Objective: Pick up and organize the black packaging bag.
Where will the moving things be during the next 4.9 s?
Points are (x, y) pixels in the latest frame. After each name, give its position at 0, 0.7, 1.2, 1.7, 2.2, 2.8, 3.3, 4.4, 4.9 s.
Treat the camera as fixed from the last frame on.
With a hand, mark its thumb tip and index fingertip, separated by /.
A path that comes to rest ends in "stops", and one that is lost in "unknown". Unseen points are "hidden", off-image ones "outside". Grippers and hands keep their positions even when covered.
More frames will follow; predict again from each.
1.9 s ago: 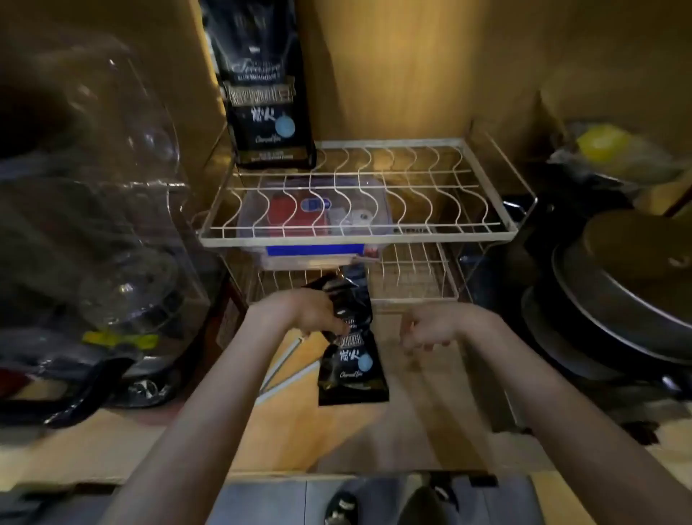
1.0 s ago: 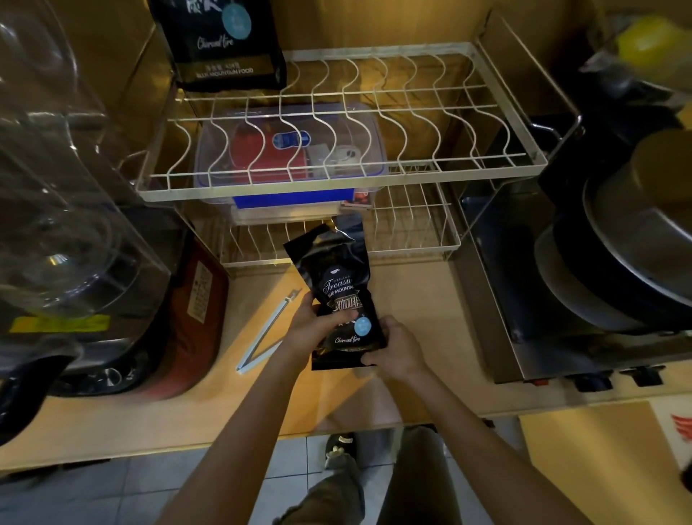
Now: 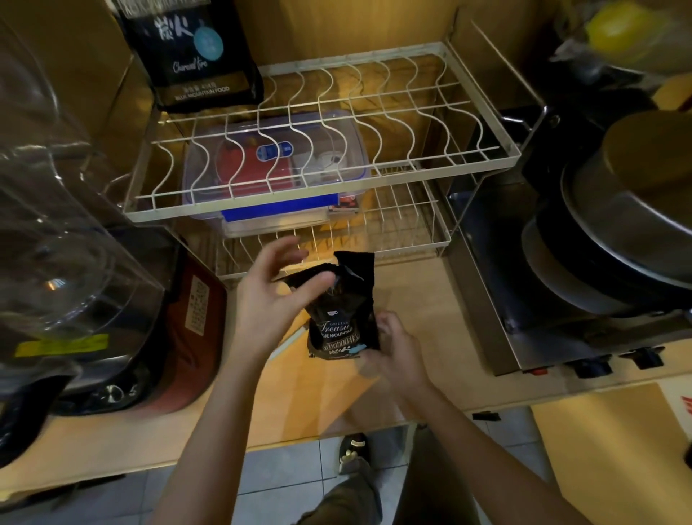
black coffee bag: (341, 311) (358, 337) (347, 341) (349, 343) (351, 332) (361, 335) (356, 341) (359, 350) (342, 346)
left hand: (334, 277)/(302, 237) (374, 303)/(379, 299) (351, 301)/(362, 293) (348, 303)/(355, 292) (346, 278)/(357, 272) (362, 288)/(370, 282) (364, 293)/(372, 293) (368, 297)/(381, 289) (322, 370)/(285, 317)
right hand: (363, 355)/(370, 322) (391, 328)/(380, 319) (375, 329)/(365, 323) (383, 329)/(374, 326) (382, 364)/(381, 355) (386, 365)/(386, 364) (371, 334)/(368, 325) (383, 336)/(359, 303) (358, 384)/(349, 312)

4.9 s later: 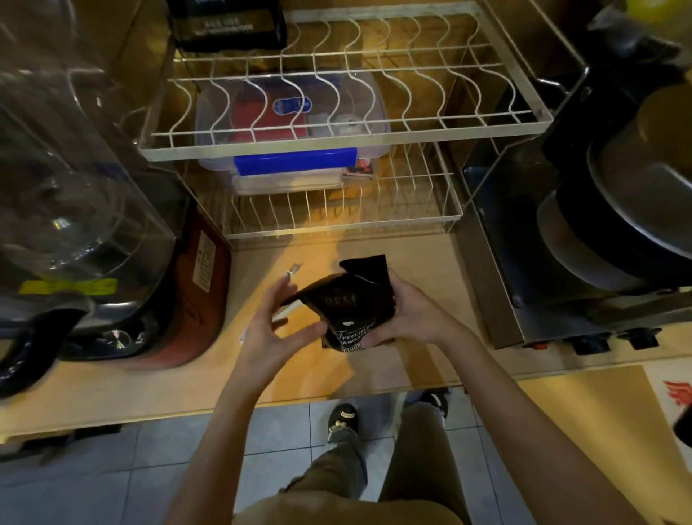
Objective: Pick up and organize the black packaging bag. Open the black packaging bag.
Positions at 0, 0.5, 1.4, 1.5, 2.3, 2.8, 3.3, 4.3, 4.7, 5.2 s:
black coffee bag: (350, 310) (366, 301) (385, 298) (385, 306) (395, 292) (394, 294) (377, 287) (383, 310) (408, 304) (399, 295)
left hand: (334, 328)/(296, 276) (362, 357)/(342, 293) (387, 329)/(362, 281) (388, 332)/(369, 290) (385, 328)/(356, 278) (401, 321)/(366, 262) (390, 312)/(368, 266) (397, 329)/(386, 294) (387, 317)/(374, 297) (385, 307)/(382, 293)
right hand: (365, 346)/(359, 277) (380, 332)/(374, 288) (343, 258)/(332, 250) (355, 263)/(351, 261) (369, 246)/(376, 252) (373, 263)/(364, 257) (395, 295)/(395, 301) (382, 289)/(372, 285) (379, 266)/(381, 266) (374, 274)/(360, 265)

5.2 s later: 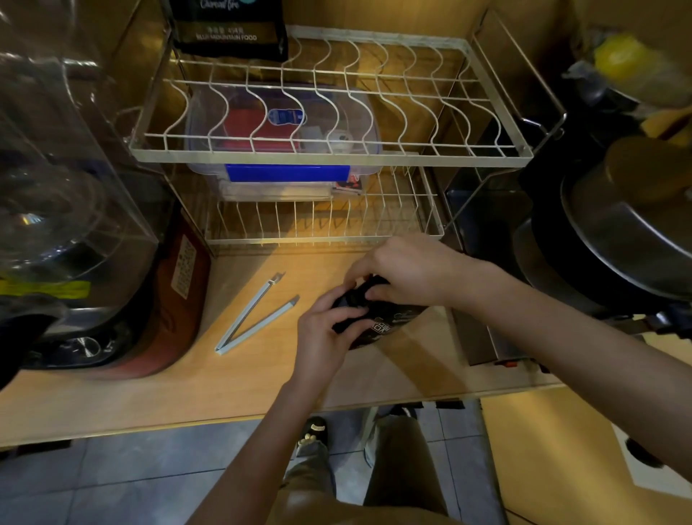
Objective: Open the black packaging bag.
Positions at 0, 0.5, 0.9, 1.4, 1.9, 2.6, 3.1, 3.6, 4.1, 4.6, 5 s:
black coffee bag: (384, 311) (383, 308) (379, 310) (382, 307) (386, 306) (392, 301) (388, 301) (390, 300) (377, 305) (376, 299) (352, 290)
left hand: (369, 322)/(367, 308) (361, 321)/(352, 307) (359, 329)/(358, 315) (376, 324)/(366, 288) (374, 311)/(365, 287) (360, 309)/(355, 301) (341, 346)/(329, 330) (338, 343)/(329, 341) (335, 351)/(328, 354) (360, 288)/(363, 281) (333, 269)/(339, 268)
right hand: (362, 290)/(348, 280) (378, 286)/(378, 284) (373, 280)/(376, 286) (370, 278)/(368, 282) (376, 272)/(374, 279) (375, 262)/(379, 252) (369, 258)/(369, 253) (376, 252)/(374, 245) (351, 261)/(352, 254) (354, 258)/(351, 247) (379, 313)/(378, 261)

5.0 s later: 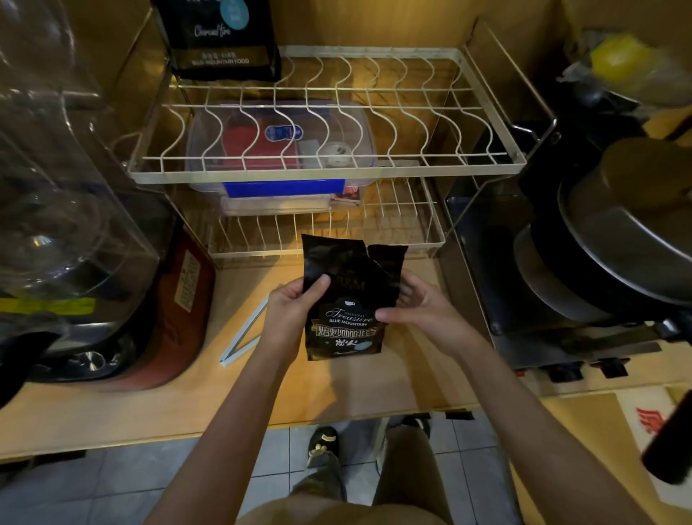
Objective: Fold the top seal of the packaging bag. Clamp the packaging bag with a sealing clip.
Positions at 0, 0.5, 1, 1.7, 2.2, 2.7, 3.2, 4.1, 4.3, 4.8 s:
black coffee bag: (349, 301) (349, 314) (347, 306) (349, 319) (348, 324) (351, 323) (347, 320) (346, 327) stops
light blue sealing clip: (245, 330) (245, 330) (245, 330) (245, 330) (245, 330) (245, 330) (257, 326) (338, 299) (342, 296) (349, 294)
left hand: (329, 281)/(336, 280) (338, 287)/(340, 283) (327, 275)/(328, 269) (334, 302)/(332, 278) (330, 298)/(333, 292) (290, 296)/(291, 286) (238, 362)/(235, 349) (314, 298)/(309, 277) (319, 301)/(321, 277) (319, 304)/(320, 287)
right hand: (376, 323)/(376, 271) (369, 304)/(372, 289) (373, 287)/(368, 275) (377, 299)/(370, 277) (376, 300)/(373, 285) (378, 293)/(377, 283) (373, 286)/(370, 275) (372, 290)/(370, 283) (372, 293)/(372, 285) (375, 307)/(370, 280)

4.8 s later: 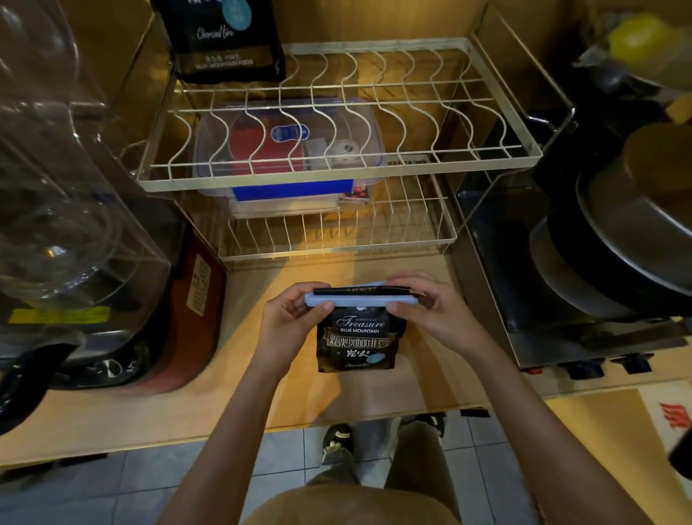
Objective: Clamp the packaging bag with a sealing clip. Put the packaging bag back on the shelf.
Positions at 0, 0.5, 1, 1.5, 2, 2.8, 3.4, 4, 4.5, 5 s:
black coffee bag: (359, 332) (360, 335) (368, 341) (370, 343) (373, 344) (373, 350) (373, 353) (366, 345) (355, 334) (372, 251)
light blue sealing clip: (361, 298) (368, 300) (387, 300) (388, 305) (386, 307) (393, 308) (390, 314) (378, 306) (361, 296) (390, 177)
left hand: (330, 306)/(331, 288) (337, 306)/(340, 285) (385, 300)/(390, 279) (385, 305)/(391, 285) (384, 307)/(388, 290) (397, 310)/(400, 294) (390, 318)/(391, 305) (383, 331)/(370, 256) (349, 382)/(334, 334) (342, 319)/(339, 256)
right hand: (387, 307)/(381, 280) (393, 312)/(399, 290) (401, 309)/(398, 285) (406, 310)/(408, 298) (404, 310)/(415, 313) (409, 316)/(412, 312) (405, 318)/(408, 318) (379, 385)/(378, 331) (379, 379)/(378, 329) (400, 313)/(396, 247)

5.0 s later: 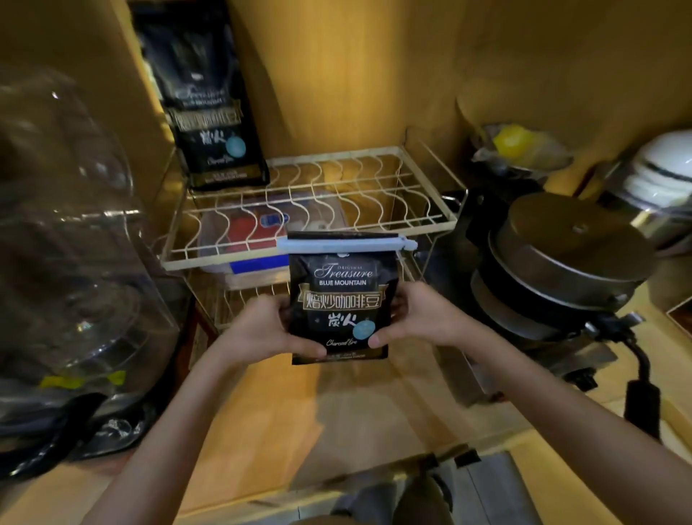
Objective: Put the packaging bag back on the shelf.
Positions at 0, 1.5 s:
black coffee bag: (343, 300) (308, 119)
light blue sealing clip: (345, 245) (302, 68)
left hand: (323, 356)/(319, 307) (316, 160)/(301, 102)
right hand: (369, 346)/(360, 295) (321, 154)/(329, 130)

